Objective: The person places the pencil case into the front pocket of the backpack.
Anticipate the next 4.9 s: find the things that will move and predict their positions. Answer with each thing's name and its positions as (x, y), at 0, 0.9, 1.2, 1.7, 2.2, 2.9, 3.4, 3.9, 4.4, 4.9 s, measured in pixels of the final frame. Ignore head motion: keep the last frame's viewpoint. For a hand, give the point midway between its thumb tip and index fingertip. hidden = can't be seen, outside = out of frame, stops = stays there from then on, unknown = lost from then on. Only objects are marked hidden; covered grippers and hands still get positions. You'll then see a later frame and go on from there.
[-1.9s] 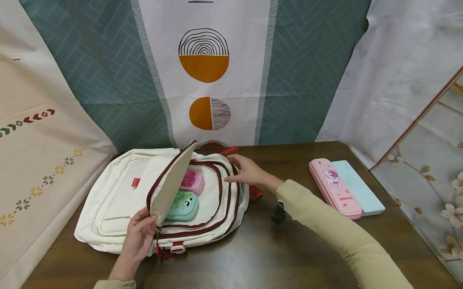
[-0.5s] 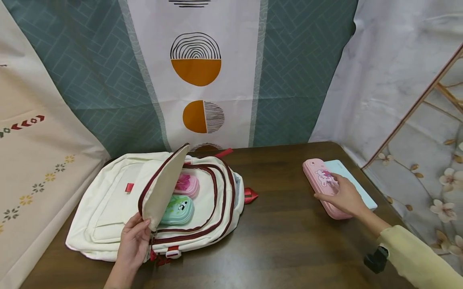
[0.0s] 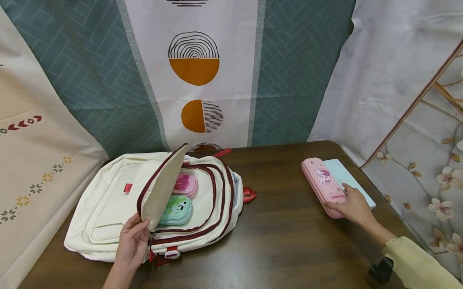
pink bunny pencil case: (325, 186) (317, 186) (310, 185) (304, 186) (305, 185) (304, 183) (303, 180) (297, 176) (289, 167) (268, 161)
right hand: (332, 194) (326, 196) (320, 195) (314, 194) (321, 198) (321, 195) (322, 189) (317, 183) (307, 174) (288, 165)

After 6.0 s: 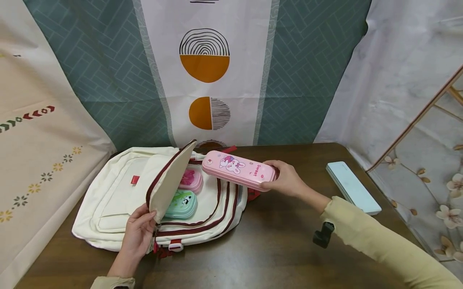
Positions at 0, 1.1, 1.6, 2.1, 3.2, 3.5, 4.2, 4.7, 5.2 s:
pink bunny pencil case: (239, 170) (208, 190) (203, 188) (200, 186) (189, 187) (186, 189) stops
left hand: (150, 208) (142, 203) (144, 203) (145, 204) (146, 203) (146, 205) (148, 206) (150, 205) (152, 197)
right hand: (260, 175) (234, 188) (228, 184) (225, 183) (200, 185) (192, 189) (185, 194) (189, 191) (189, 190)

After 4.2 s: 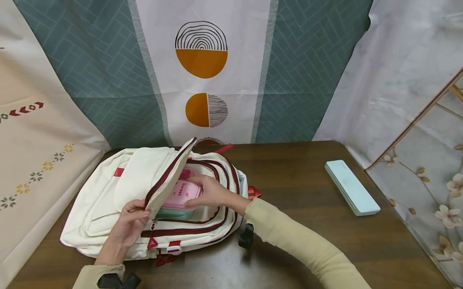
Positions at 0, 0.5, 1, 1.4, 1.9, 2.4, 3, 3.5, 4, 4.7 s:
left hand: (143, 208) (145, 206) (147, 198) (147, 190) (147, 191) (132, 194) (128, 199) (127, 203) (129, 202) (131, 199)
right hand: (182, 194) (186, 191) (186, 190) (187, 190) (187, 190) (186, 191) (183, 193) (176, 194) (172, 195) (184, 191)

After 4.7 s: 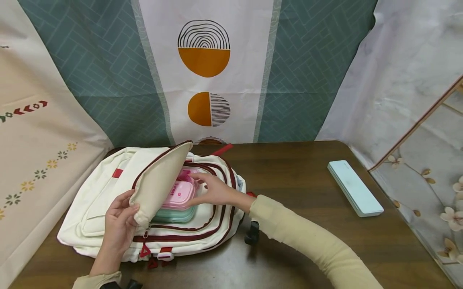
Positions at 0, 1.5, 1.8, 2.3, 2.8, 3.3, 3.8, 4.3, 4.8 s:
light blue pencil case: (355, 188) (355, 188) (355, 188) (353, 188) (355, 189) (352, 188) (342, 180) (316, 166) (281, 162)
right hand: (186, 190) (323, 165) (340, 174) (358, 192) (362, 198) (360, 197) (348, 186) (324, 171) (291, 165)

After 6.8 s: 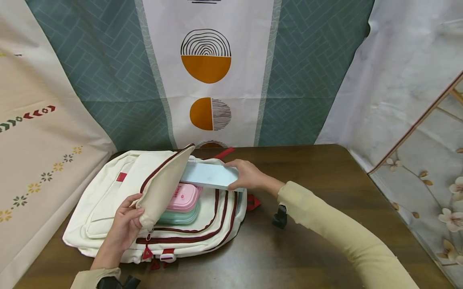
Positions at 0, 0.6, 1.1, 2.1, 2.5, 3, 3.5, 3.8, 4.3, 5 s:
light blue pencil case: (207, 175) (201, 174) (197, 175) (201, 176) (201, 175) (201, 174) (198, 173) (196, 172) (192, 171) (192, 172)
right hand: (223, 177) (210, 175) (199, 175) (214, 175) (217, 176) (215, 175) (209, 173) (204, 173) (197, 173) (194, 173)

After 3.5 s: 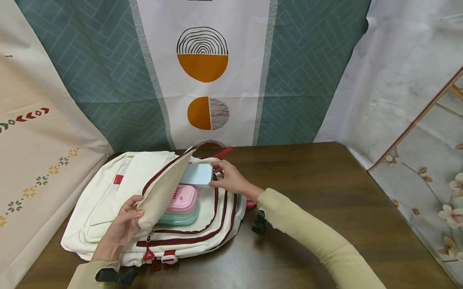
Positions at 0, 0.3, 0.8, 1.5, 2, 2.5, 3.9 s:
left hand: (141, 206) (139, 207) (139, 208) (139, 209) (143, 202) (150, 199) unknown
right hand: (207, 174) (202, 174) (195, 174) (192, 174) (199, 171) (222, 169) unknown

